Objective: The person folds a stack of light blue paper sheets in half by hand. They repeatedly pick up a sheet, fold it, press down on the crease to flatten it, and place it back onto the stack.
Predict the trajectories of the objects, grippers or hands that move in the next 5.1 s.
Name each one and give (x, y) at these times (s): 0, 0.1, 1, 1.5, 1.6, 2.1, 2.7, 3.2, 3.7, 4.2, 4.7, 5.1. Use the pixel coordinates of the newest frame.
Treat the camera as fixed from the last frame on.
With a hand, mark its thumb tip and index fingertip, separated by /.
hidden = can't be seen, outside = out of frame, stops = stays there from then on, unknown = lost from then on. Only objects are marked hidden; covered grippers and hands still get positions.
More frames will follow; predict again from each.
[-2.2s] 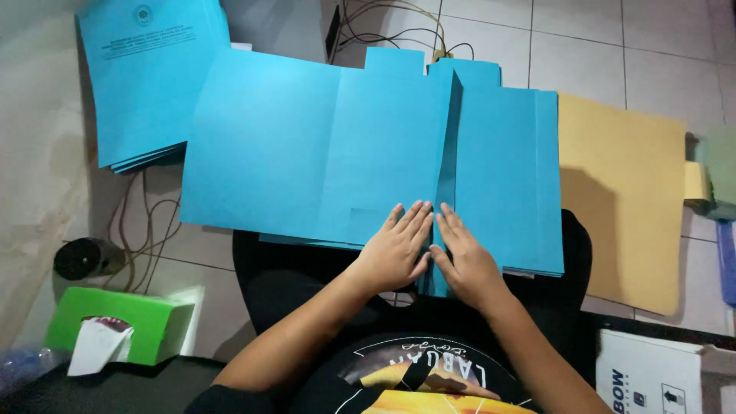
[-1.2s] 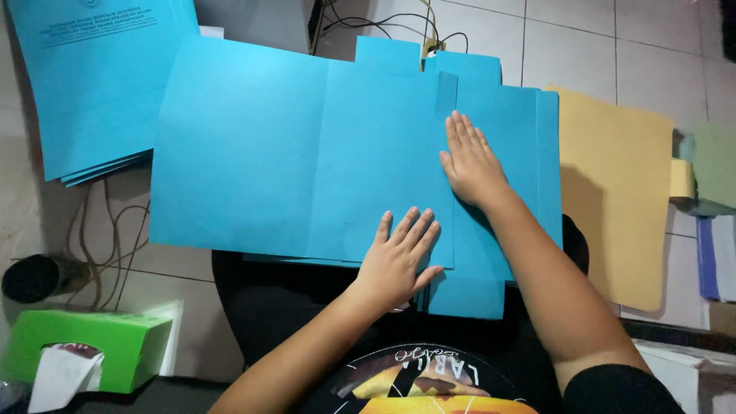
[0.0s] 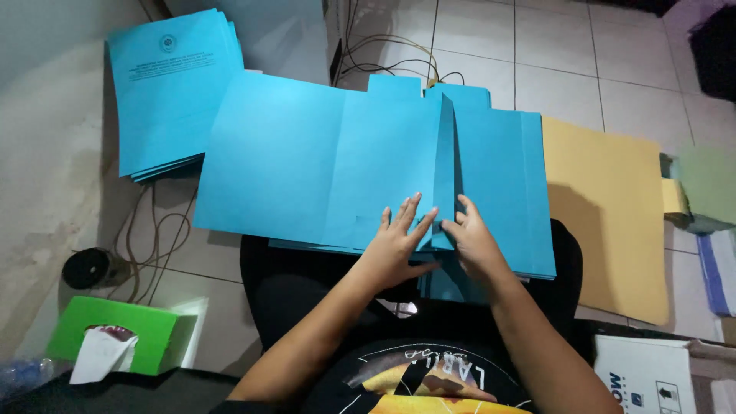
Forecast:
light blue paper folder: (333, 163) (336, 167) (449, 196) (423, 184) (423, 181) (422, 183) (419, 179) (418, 183) (423, 180) (413, 182) (413, 181) (422, 178)
left hand: (435, 266)/(439, 210) (428, 251)/(445, 221) (352, 197)/(353, 197) (337, 146)/(333, 140) (346, 150)/(323, 132) (408, 155)/(386, 129) (388, 142)/(391, 122) (392, 141)/(381, 118) (378, 142)/(372, 120) (372, 143)/(362, 119) (374, 143)/(368, 121) (380, 207)/(374, 178)
right hand: (440, 224)/(459, 197) (433, 225)/(435, 198) (556, 203)/(553, 200) (496, 180)/(514, 165) (495, 180)/(513, 165) (474, 184)/(491, 163) (411, 151)/(423, 124) (440, 144)/(475, 126) (458, 154)/(477, 133) (447, 144)/(476, 125) (403, 143)/(418, 117) (468, 180)/(498, 159)

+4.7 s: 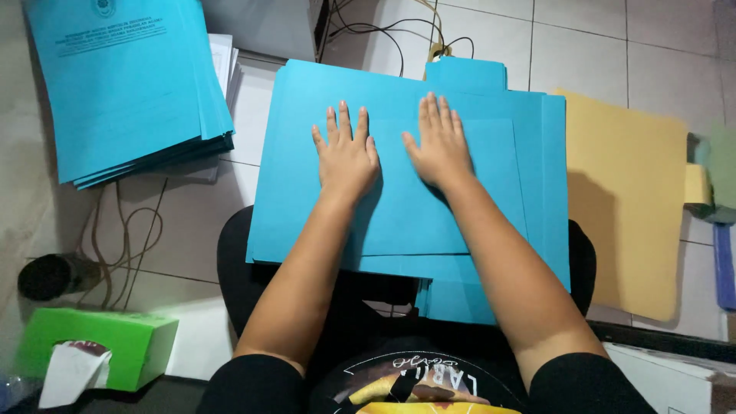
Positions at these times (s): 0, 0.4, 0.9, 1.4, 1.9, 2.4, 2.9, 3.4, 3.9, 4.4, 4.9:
light blue paper folder: (416, 187) (429, 191) (442, 194) (441, 197) (438, 237) (514, 173) (411, 164) (156, 92) (104, 88) (146, 124) (146, 124)
light blue paper folder: (405, 101) (405, 101) (405, 101) (405, 101) (405, 101) (405, 101) (405, 101) (405, 101) (405, 101) (405, 101) (416, 175)
left hand: (370, 140)/(363, 111) (377, 223)/(370, 187) (439, 218)/(433, 178) (384, 162)/(364, 128) (386, 329)/(393, 250) (354, 263)/(366, 237) (287, 269)/(345, 245) (203, 168)/(201, 166) (137, 144)/(129, 150) (437, 272)/(437, 242) (436, 295)/(447, 247)
right hand: (404, 137)/(423, 103) (480, 185)/(517, 158) (453, 240)/(496, 196) (504, 229)/(533, 204) (525, 228)/(515, 206) (511, 231)/(525, 185) (471, 220)/(475, 192) (390, 195)/(384, 182) (384, 204)/(377, 197) (454, 233)/(441, 233) (473, 323)/(470, 281)

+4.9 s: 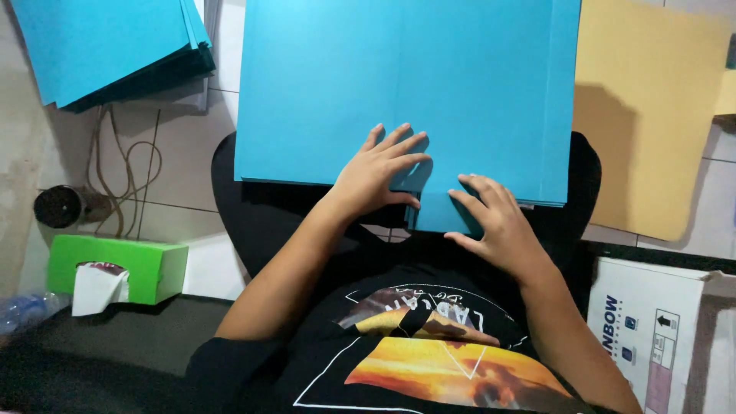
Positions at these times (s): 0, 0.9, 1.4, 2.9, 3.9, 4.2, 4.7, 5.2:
light blue paper folder: (403, 90) (396, 83) (395, 81) (266, 75) (290, 55) (291, 48) (300, 35) (299, 38)
left hand: (416, 208)/(426, 157) (423, 197)/(433, 156) (417, 173)/(432, 157) (375, 175)/(391, 147) (409, 184)/(431, 155) (411, 182)/(432, 151) (409, 191)/(432, 153) (402, 200)/(432, 153)
right hand: (452, 234)/(448, 191) (436, 174)/(444, 136) (426, 173)/(440, 132) (421, 180)/(423, 143) (438, 138)/(450, 98) (437, 155)/(448, 113) (447, 35)/outside (439, 85)/(455, 44)

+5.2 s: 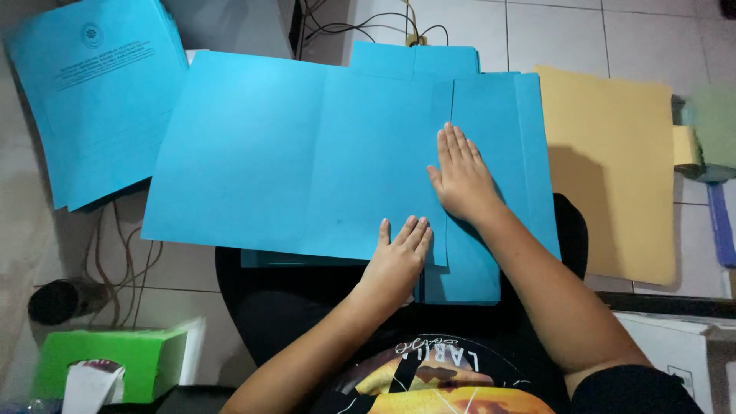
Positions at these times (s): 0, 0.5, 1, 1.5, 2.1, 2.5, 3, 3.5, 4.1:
light blue paper folder: (313, 159) (349, 216) (473, 229) (399, 176) (401, 181) (400, 180) stops
left hand: (407, 276)/(431, 231) (426, 313)/(450, 292) (410, 323)/(418, 312) (303, 146)/(283, 130) (369, 173)/(343, 145) (364, 161)/(343, 132) (352, 156)/(325, 129) (354, 156)/(322, 130) (344, 163)/(320, 139)
right hand: (430, 169)/(441, 134) (515, 203)/(508, 180) (567, 197)/(567, 184) (484, 159)/(502, 135) (453, 179)/(467, 149) (373, 180)/(366, 144) (442, 123)/(463, 95) (421, 136)/(454, 107) (417, 136)/(451, 107)

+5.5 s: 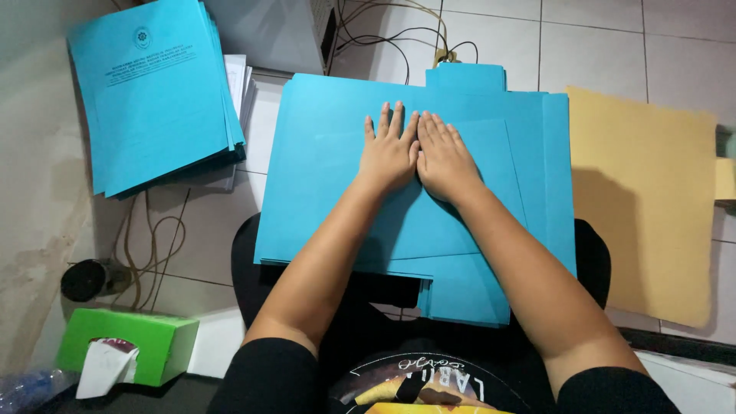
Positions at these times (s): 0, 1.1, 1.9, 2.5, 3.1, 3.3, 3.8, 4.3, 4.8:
light blue paper folder: (416, 190) (423, 189) (416, 193) (418, 196) (401, 234) (394, 237) (491, 192) (438, 139) (182, 120)
left hand: (419, 145)/(416, 114) (419, 177)/(414, 145) (384, 214)/(352, 183) (387, 148)/(363, 121) (367, 236)/(339, 192) (367, 321)/(373, 260) (352, 284)/(369, 257) (276, 278)/(345, 246) (239, 196)/(251, 210)
right hand: (420, 155)/(420, 121) (471, 139)/(501, 113) (471, 140)/(501, 112) (480, 244)/(515, 213) (508, 238)/(512, 215) (502, 242)/(501, 222) (572, 248)/(599, 214) (505, 232)/(515, 190) (389, 199)/(378, 191)

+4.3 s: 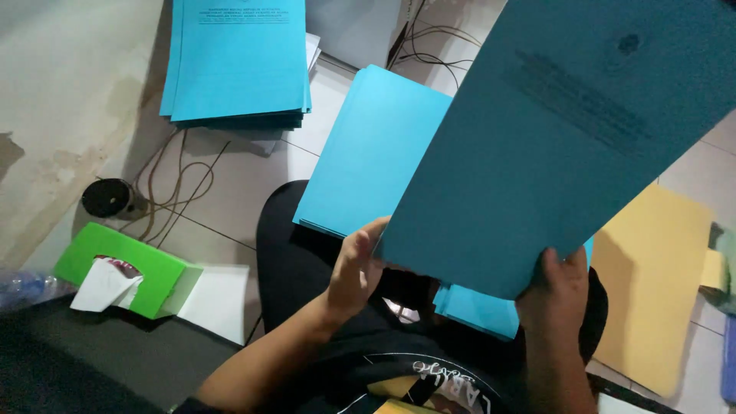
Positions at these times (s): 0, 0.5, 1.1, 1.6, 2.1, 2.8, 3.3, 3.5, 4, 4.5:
light blue paper folder: (563, 138) (321, 70) (225, 55) (266, 76) stops
light blue paper folder: (374, 155) (374, 155) (374, 155) (374, 155) (562, 233) (576, 212) (570, 203) (559, 205) (572, 211) (561, 210)
left hand: (360, 228)/(417, 221) (312, 156)/(316, 173) (233, 113)/(235, 123) (448, 262)/(454, 239) (451, 299)/(470, 236) (466, 271)/(468, 228) (467, 271)/(468, 224) (467, 270)/(467, 223) (467, 276)/(486, 264) (472, 284)/(499, 270)
right hand: (556, 247)/(569, 214) (443, 197)/(433, 188) (435, 208)/(428, 205) (467, 219)/(458, 214) (475, 332)/(487, 286) (517, 269)/(521, 260) (497, 267)/(524, 240) (482, 261)/(506, 233) (514, 275)/(543, 251) (614, 304)/(625, 286)

